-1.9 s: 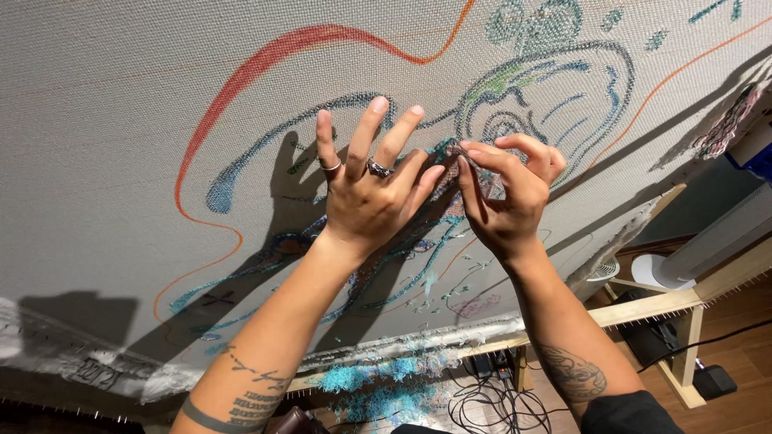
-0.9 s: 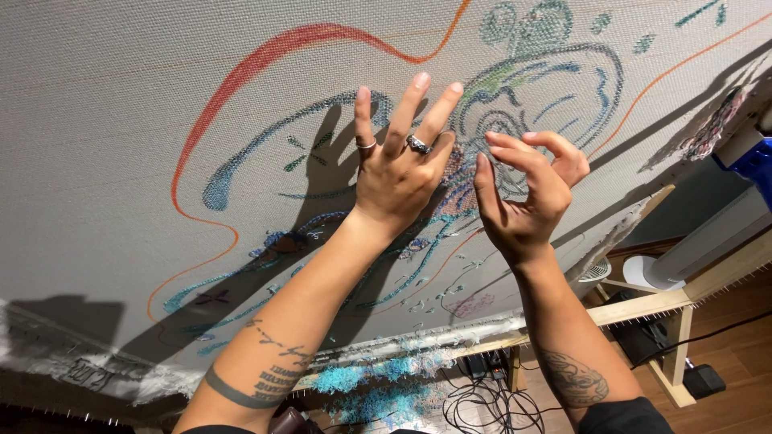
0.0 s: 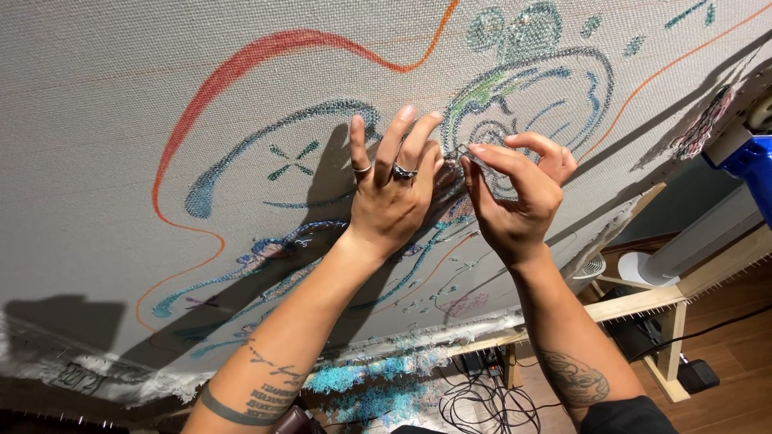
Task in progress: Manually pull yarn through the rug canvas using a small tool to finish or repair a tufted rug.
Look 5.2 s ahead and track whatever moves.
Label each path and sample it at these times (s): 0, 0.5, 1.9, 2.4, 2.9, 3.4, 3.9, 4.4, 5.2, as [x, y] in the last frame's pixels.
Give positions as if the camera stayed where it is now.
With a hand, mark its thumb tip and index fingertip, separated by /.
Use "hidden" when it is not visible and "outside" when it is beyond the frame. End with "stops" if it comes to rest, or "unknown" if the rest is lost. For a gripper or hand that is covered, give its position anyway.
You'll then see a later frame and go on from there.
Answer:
small metal tweezers: [482, 168] [477, 171] [475, 172] [451, 174] [471, 171] [469, 173] [440, 168] [445, 168] [437, 164]
left hand: [443, 149]/[434, 139] [427, 178]/[415, 168] [430, 136]/[426, 134] [413, 157]/[396, 148] [416, 156]/[408, 144] [413, 127]/[404, 129] [407, 150]/[398, 129] [409, 151]/[396, 127] [409, 164]/[408, 118]
right hand: [462, 154]/[468, 148] [459, 161]/[469, 156] [456, 161]/[469, 161] [433, 166]/[442, 167] [451, 159]/[461, 162] [452, 163]/[462, 162] [423, 151]/[430, 155] [424, 158]/[436, 157] [424, 154]/[429, 152]

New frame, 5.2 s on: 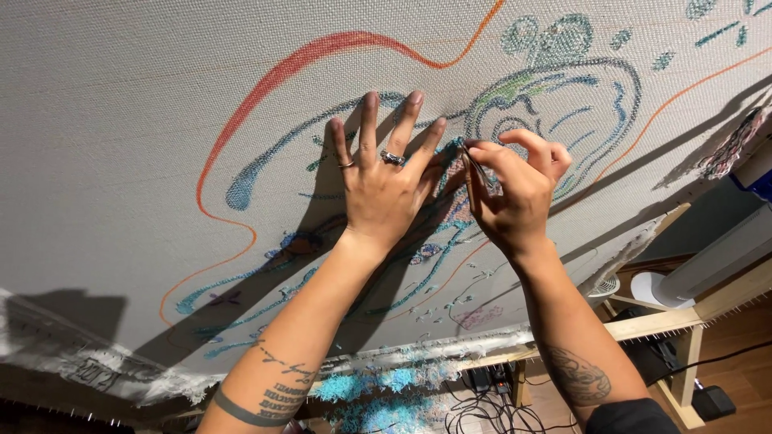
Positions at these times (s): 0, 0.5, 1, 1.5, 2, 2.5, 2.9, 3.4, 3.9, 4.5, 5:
small metal tweezers: [476, 165] [480, 171] [488, 177] [480, 174] [476, 170] [496, 173] [481, 172] [481, 168] [488, 172] [494, 179] [494, 175]
left hand: [443, 165]/[447, 121] [437, 179]/[449, 123] [441, 173]/[448, 123] [433, 181]/[447, 124] [430, 184]/[446, 125] [441, 173]/[447, 123] [434, 179]/[446, 124] [436, 182]/[449, 125] [437, 180]/[450, 125] [440, 177]/[449, 126] [443, 167]/[451, 122]
right hand: [464, 154]/[469, 153] [463, 160]/[471, 157] [465, 169]/[469, 169] [462, 164]/[472, 160] [462, 154]/[464, 154] [473, 159]/[485, 157] [470, 155]/[475, 155] [464, 155]/[472, 153] [465, 160]/[477, 159] stops

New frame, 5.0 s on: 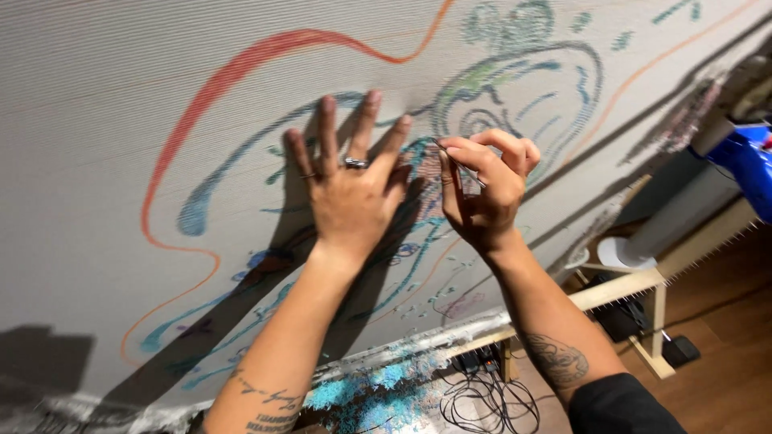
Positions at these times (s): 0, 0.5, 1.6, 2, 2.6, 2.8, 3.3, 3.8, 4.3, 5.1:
small metal tweezers: [462, 166] [376, 169] [484, 154] [471, 162] [486, 170] [464, 160] [474, 170] [471, 174] [480, 172] [481, 172]
left hand: [410, 163]/[413, 117] [339, 152]/[328, 118] [444, 135]/[437, 128] [434, 144]/[425, 138] [432, 149]/[422, 122] [428, 152]/[420, 120] [425, 152]/[420, 121] [426, 152]/[421, 120] [429, 136]/[427, 139] [422, 155]/[409, 148]
right hand: [440, 149]/[445, 152] [360, 164]/[363, 157] [470, 152]/[482, 143] [454, 157]/[463, 147] [465, 158]/[481, 157] [445, 152]/[452, 146] [456, 160]/[467, 159] [451, 162]/[457, 161] [459, 163]/[470, 159] [458, 159]/[469, 159]

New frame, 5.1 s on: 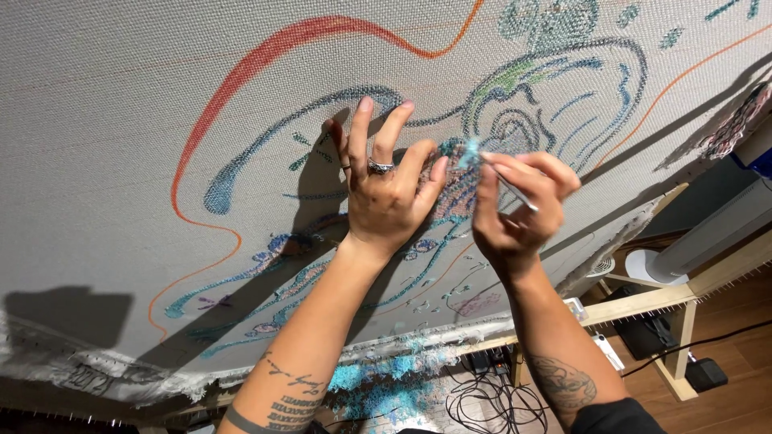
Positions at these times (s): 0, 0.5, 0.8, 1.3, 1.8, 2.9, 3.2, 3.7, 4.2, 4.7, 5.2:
small metal tweezers: [508, 182] [468, 171] [471, 175] [460, 173] [471, 175] [495, 181] [458, 174] [475, 177] [483, 182] [474, 177] [465, 178]
left hand: [444, 157]/[430, 148] [446, 158]/[434, 137] [442, 154]/[440, 116] stops
right hand: [483, 165]/[496, 167] [445, 155]/[458, 154] [451, 158]/[458, 157] [442, 155]/[452, 155] [455, 162]/[463, 161] [479, 164]/[485, 169] [445, 160]/[453, 157] [460, 164]/[468, 162] [468, 166]/[473, 166] [460, 163]/[465, 163] [450, 166]/[460, 163]

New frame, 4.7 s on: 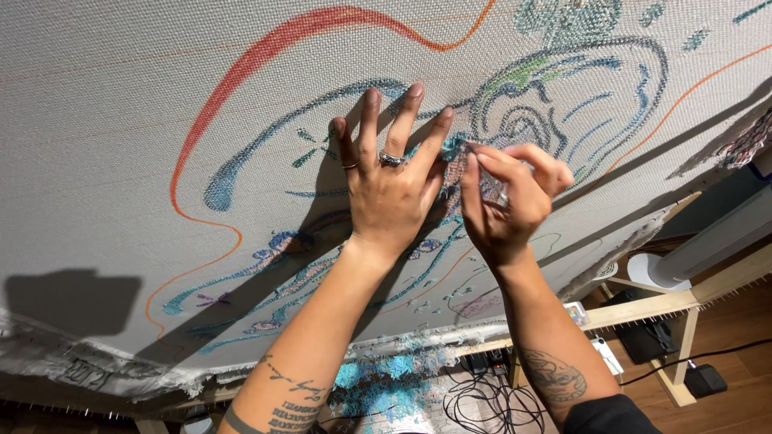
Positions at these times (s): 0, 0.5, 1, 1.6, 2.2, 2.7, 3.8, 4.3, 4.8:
small metal tweezers: [486, 172] [476, 173] [488, 174] [513, 181] [510, 174] [491, 171] [537, 175] [493, 175] [529, 186]
right hand: [472, 158]/[478, 157] [462, 161]/[472, 158] [471, 163]/[482, 160] [497, 164]/[504, 162] [494, 155]/[497, 157] [476, 158]/[485, 155] [522, 157]/[532, 158] [482, 158]/[488, 155] [508, 167]/[517, 162]

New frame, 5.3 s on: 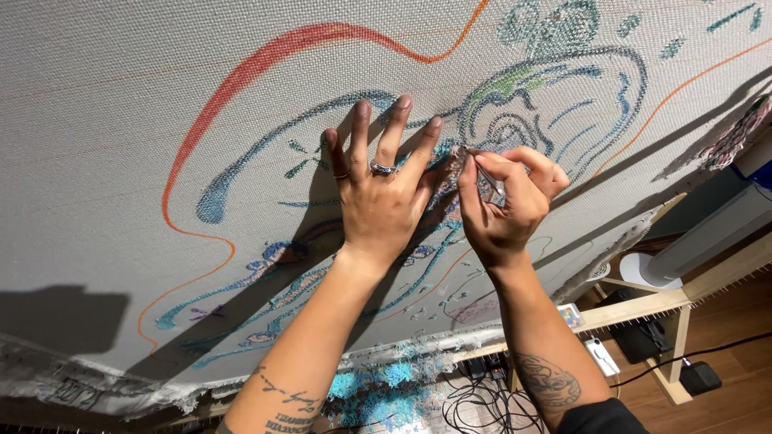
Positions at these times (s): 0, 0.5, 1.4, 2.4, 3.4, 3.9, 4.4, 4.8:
small metal tweezers: [486, 177] [486, 177] [485, 177] [529, 185] [553, 178] [534, 198] [548, 212] [563, 203]
left hand: [446, 161]/[441, 120] [433, 166]/[442, 123] [430, 163]/[439, 121] [463, 156]/[460, 153] [480, 167]/[475, 159] [487, 240]/[466, 213] [457, 207]/[441, 190] [479, 252]/[470, 245]
right hand: [470, 163]/[479, 158] [468, 168]/[479, 163] [471, 165]/[477, 160] [502, 176]/[513, 171] [525, 177]/[531, 169] [511, 202]/[512, 197] [531, 218]/[535, 209] [545, 203]/[548, 190]

